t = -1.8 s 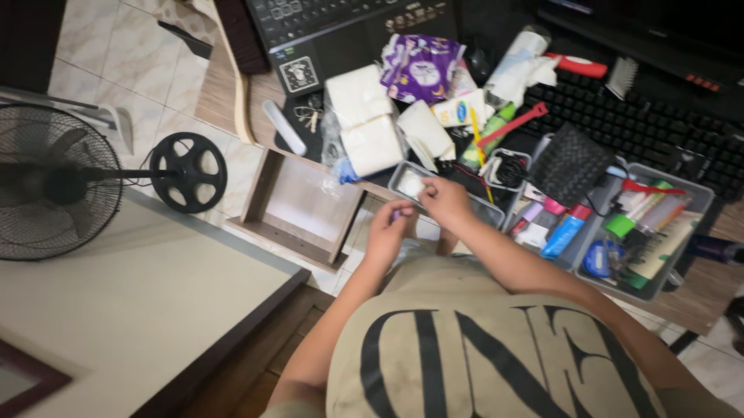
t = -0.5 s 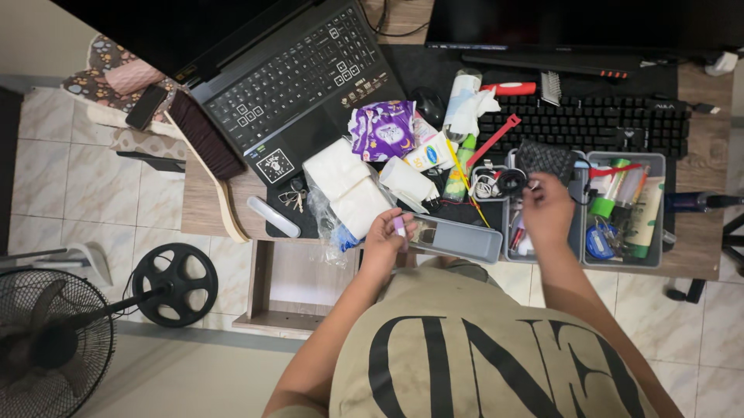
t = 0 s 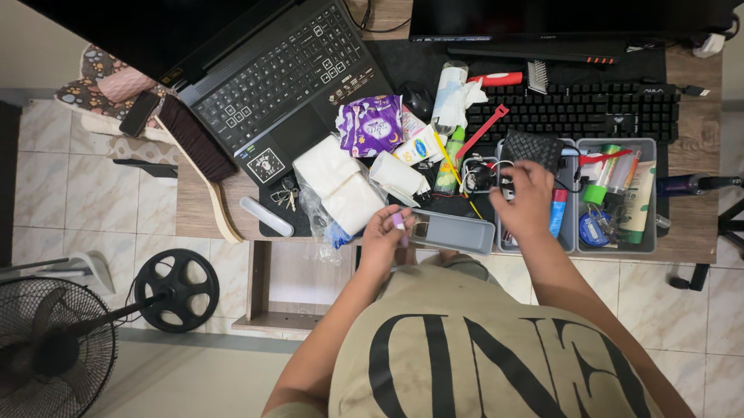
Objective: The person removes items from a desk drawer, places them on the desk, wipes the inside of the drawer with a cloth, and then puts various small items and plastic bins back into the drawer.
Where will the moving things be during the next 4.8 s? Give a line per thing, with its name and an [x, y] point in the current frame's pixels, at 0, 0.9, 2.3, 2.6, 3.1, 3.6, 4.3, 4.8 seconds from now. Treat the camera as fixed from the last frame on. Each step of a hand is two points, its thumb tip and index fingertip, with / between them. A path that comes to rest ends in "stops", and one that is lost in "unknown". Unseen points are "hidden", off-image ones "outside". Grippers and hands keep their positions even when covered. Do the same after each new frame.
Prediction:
narrow gray plastic bin: [449, 231] [444, 230] [473, 231] [471, 231] [485, 244] stops
small lilac tube: [398, 219] [407, 219] hidden hidden [468, 233] [555, 216] [564, 232] [564, 232]
blue tube with red cap: [557, 212] [549, 211] hidden [580, 199] [597, 210] [612, 224] stops
clear spray bottle with black nozzle: [617, 180] [617, 180] [617, 180] [617, 180] [617, 180] [617, 180] [617, 180] [640, 178]
left hand: [401, 229]/[396, 208] [405, 224]/[403, 216] [410, 224]/[406, 214] [410, 227]/[405, 218] [453, 236]/[444, 228] [532, 230]/[528, 227] [505, 249]/[504, 242] [524, 264]/[531, 250]
right hand: [492, 190]/[502, 174] [541, 221]/[545, 213] [529, 229]/[525, 210] [527, 230]/[519, 213] [562, 243]/[556, 230] [601, 242]/[600, 226] [630, 228]/[643, 219] [651, 202]/[664, 205]

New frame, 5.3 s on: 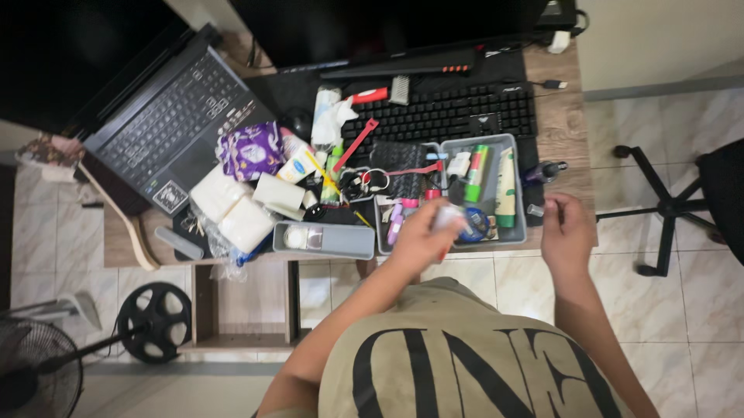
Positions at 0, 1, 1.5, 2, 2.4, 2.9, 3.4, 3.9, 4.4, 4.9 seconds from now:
narrow gray plastic bin: [324, 240] [324, 240] [324, 240] [324, 240] [324, 240] [324, 240] [324, 240] [324, 240] [339, 233] [330, 268]
clear spray bottle with black nozzle: [448, 221] [481, 247] [472, 243] [468, 247] [466, 257] [534, 223] [586, 209] [608, 216] [584, 213] [584, 213]
small clear bottle cap: [536, 210] [517, 230] [510, 235] [503, 240] [505, 252] [582, 229] [622, 207] [642, 210] [642, 212] hidden
left hand: [461, 224]/[454, 206] [488, 263]/[479, 234] [467, 262]/[460, 237] [464, 264]/[459, 238] [463, 272]/[458, 248] [449, 259]/[449, 218] [376, 253]/[370, 233] [356, 258]/[349, 245] [315, 236]/[299, 238] [302, 268]/[306, 266]
right hand: [546, 201]/[548, 195] [523, 226]/[515, 221] [508, 246]/[503, 228] [498, 251]/[500, 233] [497, 262]/[496, 241] [537, 237]/[550, 221] [575, 212]/[594, 207] [580, 215]/[595, 210] [562, 243]/[591, 241] [434, 253]/[431, 233]

